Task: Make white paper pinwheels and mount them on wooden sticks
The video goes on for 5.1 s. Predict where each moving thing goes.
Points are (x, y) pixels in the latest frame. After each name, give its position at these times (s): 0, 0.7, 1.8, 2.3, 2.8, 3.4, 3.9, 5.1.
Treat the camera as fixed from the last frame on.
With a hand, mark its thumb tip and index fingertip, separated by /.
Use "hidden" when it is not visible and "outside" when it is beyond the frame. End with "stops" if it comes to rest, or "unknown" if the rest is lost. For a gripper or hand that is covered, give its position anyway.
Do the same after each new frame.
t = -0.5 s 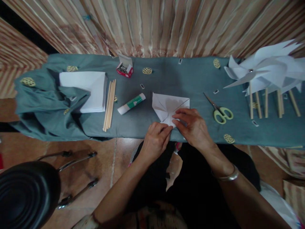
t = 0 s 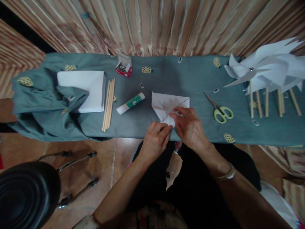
white paper pinwheel: (169, 108) (169, 108) (180, 112) (180, 112) (180, 113) (179, 115) stops
left hand: (170, 132)/(174, 127) (169, 132)/(172, 128) (160, 113)/(166, 113) (180, 134)/(181, 129) (178, 133)/(179, 131) (181, 138)/(184, 130) (179, 138)/(183, 131) (178, 136)/(182, 132)
right hand: (177, 120)/(169, 116) (171, 121)/(164, 116) (196, 117)/(194, 111) (197, 121)/(196, 120) (196, 128)/(189, 120) (185, 123)/(184, 124) (184, 122)/(183, 124) (183, 121)/(183, 123)

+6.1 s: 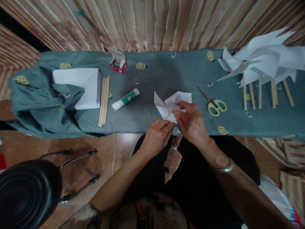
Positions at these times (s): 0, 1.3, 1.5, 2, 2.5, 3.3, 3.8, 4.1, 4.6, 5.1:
left hand: (172, 130)/(176, 125) (172, 129)/(175, 126) (172, 129)/(175, 126) (169, 127)/(173, 123) (155, 111)/(162, 107) (176, 130)/(176, 127) (173, 126)/(173, 125) (172, 126)/(173, 125) (172, 129)/(173, 123) (171, 128)/(174, 123)
right hand: (177, 116)/(170, 114) (182, 118)/(174, 110) (193, 105)/(186, 95) (192, 96)/(187, 88) (191, 112)/(189, 105) (197, 114)/(188, 109) (192, 121)/(182, 121) (183, 119)/(180, 118) (175, 115)/(173, 116) (172, 114)/(170, 115)

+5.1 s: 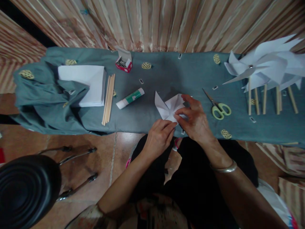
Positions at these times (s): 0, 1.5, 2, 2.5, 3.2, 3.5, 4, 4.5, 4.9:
left hand: (175, 130)/(178, 125) (174, 128)/(177, 123) (174, 129)/(177, 124) (171, 132)/(174, 126) (172, 131)/(174, 124) (172, 130)/(174, 124) (172, 130)/(174, 125) (172, 130)/(175, 125) (162, 123)/(158, 107)
right hand: (176, 115)/(175, 117) (174, 115)/(169, 113) (176, 120)/(166, 115) (176, 119)/(168, 116) (182, 120)/(171, 111) (180, 119)/(171, 112) (179, 119)/(170, 113) (177, 119)/(168, 114) (177, 118)/(168, 114)

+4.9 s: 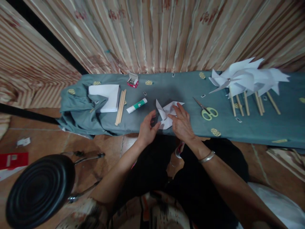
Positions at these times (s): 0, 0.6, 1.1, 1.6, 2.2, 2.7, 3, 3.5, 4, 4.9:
white paper pinwheel: (167, 114) (165, 115) (168, 115) (169, 114) (169, 114) (166, 112) (167, 111) (169, 110) (169, 110) (167, 108)
left hand: (161, 122)/(157, 111) (162, 117)/(158, 106) (162, 116)/(160, 105) (166, 112)/(161, 103) (167, 115)/(166, 107) (166, 112)/(162, 102) (168, 115)/(162, 100) (169, 116)/(166, 100) (169, 115)/(167, 100) (166, 110)/(164, 103)
right hand: (173, 119)/(166, 117) (174, 120)/(167, 114) (181, 120)/(172, 115) (176, 120)/(174, 120) (173, 116)/(171, 117) (172, 116)/(172, 118) (172, 116)/(172, 119) (172, 115)/(172, 119) (173, 115)/(173, 118) (178, 108)/(181, 100)

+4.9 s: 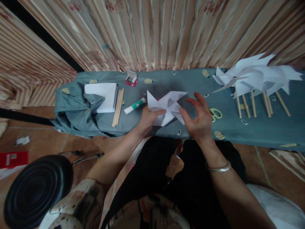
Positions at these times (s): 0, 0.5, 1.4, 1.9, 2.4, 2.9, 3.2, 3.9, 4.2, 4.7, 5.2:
white paper pinwheel: (167, 109) (169, 112) (169, 112) (168, 113) (168, 113) (164, 108) (155, 110) (135, 122) (128, 124) (125, 127) (125, 125)
left hand: (167, 111)/(164, 103) (168, 113)/(163, 102) (168, 115)/(165, 106) (167, 115)/(167, 113) (168, 115)/(167, 111) (163, 110)/(161, 106) (154, 112)/(152, 109) (133, 124)/(132, 118) (126, 126)/(124, 121) (122, 127)/(120, 123) (123, 125)/(121, 121)
right hand: (179, 110)/(182, 101) (176, 110)/(177, 102) (169, 112)/(171, 103) (168, 113)/(171, 105) (168, 113)/(171, 105) (174, 105)/(175, 101) (178, 96)/(176, 96) (143, 92)/(141, 92) (130, 85)/(128, 83) (130, 84)/(131, 83) (130, 81)/(132, 82)

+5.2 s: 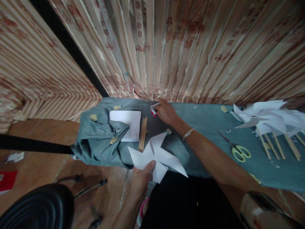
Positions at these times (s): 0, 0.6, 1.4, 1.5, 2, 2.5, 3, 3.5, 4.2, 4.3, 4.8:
white paper pinwheel: (156, 159) (155, 159) (156, 160) (157, 160) (156, 160) (157, 160) (156, 160) (158, 163) (158, 164) (158, 164) (167, 158)
metal thumbtack: hidden hidden hidden hidden hidden hidden (158, 116) (161, 126) (159, 124) (159, 124) (180, 124)
left hand: (155, 161)/(150, 153) (154, 161)/(148, 155) (157, 162)/(151, 156) (157, 162)/(151, 155) (156, 163)/(151, 159) (155, 162)/(151, 158) (154, 162)/(150, 156) (157, 165)/(153, 159) (158, 166)/(154, 159) (158, 166)/(154, 160) (168, 160)/(162, 155)
right hand: (157, 111)/(156, 111) (157, 110)/(155, 111) (156, 111)/(155, 111) (156, 111)/(154, 111) (156, 111)/(154, 111) (155, 112)/(153, 111) (160, 115)/(158, 116) (163, 120)/(160, 121) (161, 124)/(157, 122) (161, 124)/(156, 123) (180, 125)/(179, 124)

